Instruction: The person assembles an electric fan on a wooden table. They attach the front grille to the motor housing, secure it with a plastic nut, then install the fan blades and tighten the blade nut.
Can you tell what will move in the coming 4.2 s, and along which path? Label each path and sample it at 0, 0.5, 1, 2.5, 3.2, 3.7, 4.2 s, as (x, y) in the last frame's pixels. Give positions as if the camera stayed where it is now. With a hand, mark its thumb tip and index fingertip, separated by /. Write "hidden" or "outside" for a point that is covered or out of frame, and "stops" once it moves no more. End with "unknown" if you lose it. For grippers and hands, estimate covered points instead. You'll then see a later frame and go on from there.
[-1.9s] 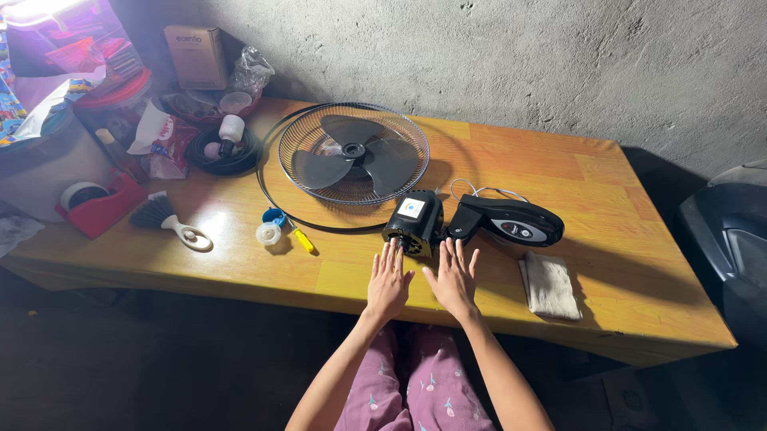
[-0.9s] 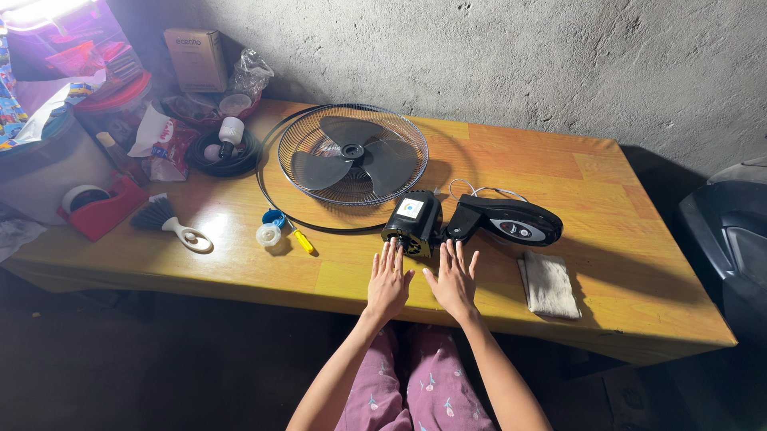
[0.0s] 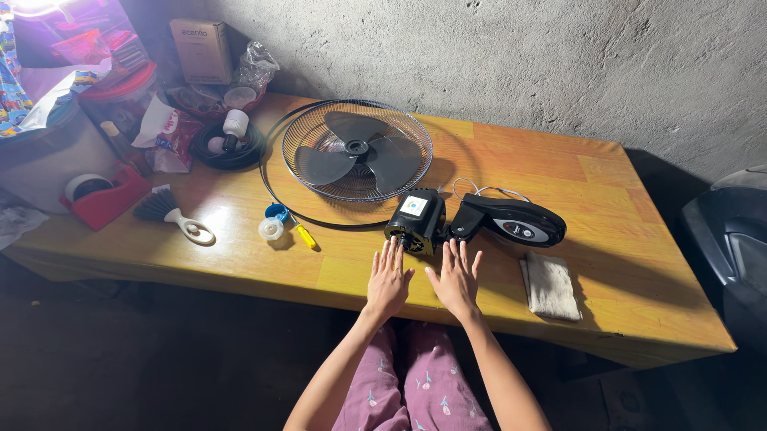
left hand: (412, 269)/(398, 243) (401, 258)/(391, 238) (389, 249)/(375, 228) (391, 213)/(390, 190) (415, 188)/(416, 163) (418, 187)/(417, 168) (414, 187)/(410, 168)
right hand: (427, 268)/(448, 242) (438, 256)/(450, 234) (436, 257)/(438, 230) (457, 230)/(459, 211) (445, 222)/(462, 219) (442, 221)/(457, 215) (445, 215)/(457, 206)

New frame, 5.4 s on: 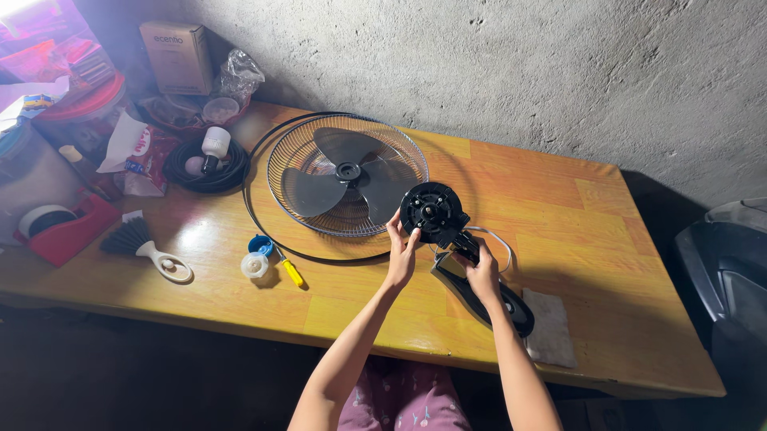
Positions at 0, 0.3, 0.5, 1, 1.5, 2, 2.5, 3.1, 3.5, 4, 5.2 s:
black fan motor with mounting base: (459, 245) (459, 249) (455, 253) (459, 257) (457, 256) (466, 257) (475, 252) (472, 258) (473, 260) (474, 257) (476, 267)
left hand: (417, 230)/(403, 210) (418, 234)/(406, 219) (422, 239)/(406, 221) (412, 232)/(408, 210) (412, 231)/(410, 208) (409, 230)/(409, 217) (403, 249)/(402, 245) (390, 256)/(387, 282) (392, 263)/(391, 283) (392, 254)/(381, 249) (358, 242)/(350, 245)
right hand: (455, 254)/(465, 239) (442, 255)/(481, 216) (434, 252)/(467, 209) (438, 256)/(477, 212) (430, 255)/(469, 217) (454, 262)/(478, 243) (468, 255)/(474, 235) (462, 269)/(449, 254) (456, 275)/(447, 261) (447, 256)/(438, 248) (414, 219)/(423, 209)

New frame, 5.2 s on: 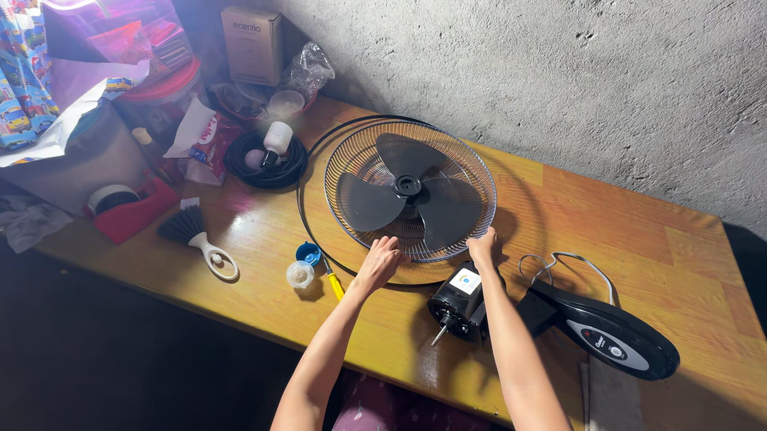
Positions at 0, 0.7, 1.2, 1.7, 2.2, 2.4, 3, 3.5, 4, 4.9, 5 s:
wire fan grille with perforated hub: (410, 190) (417, 199) (420, 191) (425, 173) (421, 183) (413, 187) (346, 168) (317, 146) (394, 149) (521, 205) (517, 206)
dark three-blade fan propeller: (407, 187) (414, 193) (417, 183) (420, 162) (420, 178) (430, 171) (515, 141) (487, 188) (425, 197) stops
left hand: (408, 260)/(399, 262) (403, 257)/(392, 248) (391, 237)/(349, 226) (381, 244)/(343, 224) (375, 253)/(334, 232) (375, 253)/(335, 236) (348, 249)/(296, 234) (334, 242)/(277, 239) (372, 245)/(324, 233) (442, 282)/(408, 255) (466, 301)/(414, 264)
right hand: (471, 241)/(481, 231) (474, 235)/(478, 227) (474, 242)/(495, 235) (478, 227)/(520, 203) (490, 201)/(497, 206) (508, 193)/(503, 199) (545, 213)/(540, 213) (520, 219)/(523, 222) (454, 221)/(455, 217) (560, 287)/(582, 275) (544, 288)/(565, 278)

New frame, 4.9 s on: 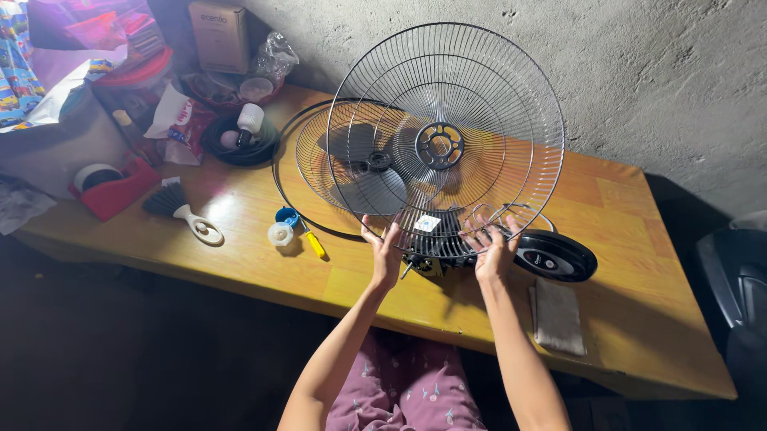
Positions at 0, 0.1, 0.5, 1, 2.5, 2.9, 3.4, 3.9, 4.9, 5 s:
wire fan grille with perforated hub: (441, 144) (437, 143) (419, 149) (432, 144) (435, 179) (450, 198) (455, 201) (438, 200) (394, 162) (393, 161)
left hand: (394, 226)/(367, 213) (415, 240)/(372, 217) (349, 221)/(326, 188) (405, 223)/(369, 208) (339, 210)/(338, 197) (340, 212)/(346, 199) (344, 218)/(352, 209) (335, 231)/(345, 228) (322, 230)/(333, 225) (322, 230)/(333, 226)
right hand: (492, 227)/(510, 217) (480, 230)/(497, 222) (510, 207)/(492, 208) (478, 220)/(492, 215) (480, 217)/(489, 204) (427, 234)/(445, 206) (430, 236)/(446, 214) (427, 239)/(431, 212) (424, 260)/(410, 244) (424, 260)/(413, 244)

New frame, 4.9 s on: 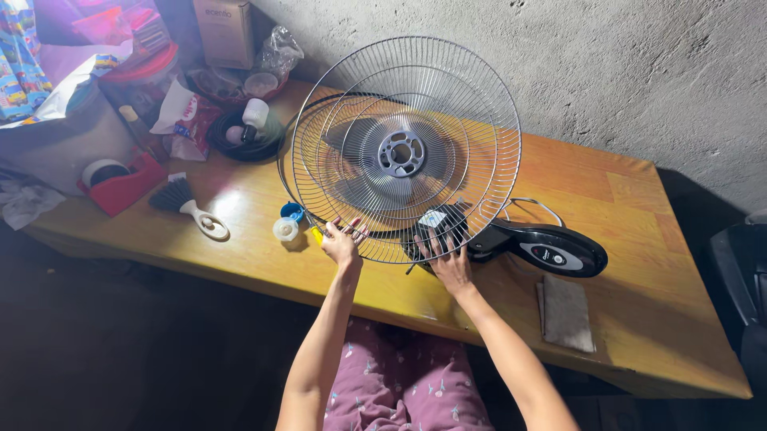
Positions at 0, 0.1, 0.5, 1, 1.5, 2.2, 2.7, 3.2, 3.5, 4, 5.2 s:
wire fan grille with perforated hub: (403, 153) (401, 153) (403, 145) (447, 125) (492, 132) (489, 182) stops
left hand: (329, 222)/(340, 217) (328, 222)/(339, 218) (329, 218)/(338, 213) (349, 202)/(363, 197) (373, 197)/(386, 191) (380, 226)/(391, 223) (382, 236)/(393, 230) (385, 232)/(396, 227) (387, 232)/(396, 227) (385, 233)/(396, 228) (384, 223)/(395, 221)
right hand: (431, 253)/(418, 237) (432, 253)/(420, 237) (454, 247)/(445, 226) (466, 216)/(488, 195) (467, 202)/(531, 172) (464, 205)/(510, 182) (477, 183)/(488, 177) (462, 218)/(506, 192) (468, 223)/(507, 199) (486, 214)/(518, 194) (469, 226)/(510, 205)

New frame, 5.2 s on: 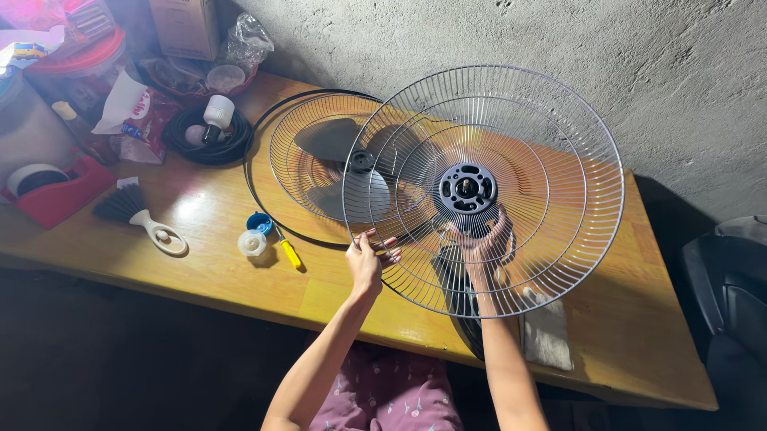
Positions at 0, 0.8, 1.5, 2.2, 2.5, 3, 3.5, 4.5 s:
left hand: (362, 234)/(374, 231) (356, 227)/(368, 227) (357, 222)/(366, 221) (359, 222)/(327, 196) (434, 215)/(424, 188) (456, 202)/(448, 184) (458, 200)/(450, 182) (452, 207)/(448, 188)
right hand: (451, 235)/(493, 214) (451, 237)/(493, 214) (454, 233)/(496, 212) (452, 243)/(479, 216) (447, 233)/(493, 210) (446, 232)/(481, 210) (453, 247)/(499, 216) (452, 201)/(456, 183)

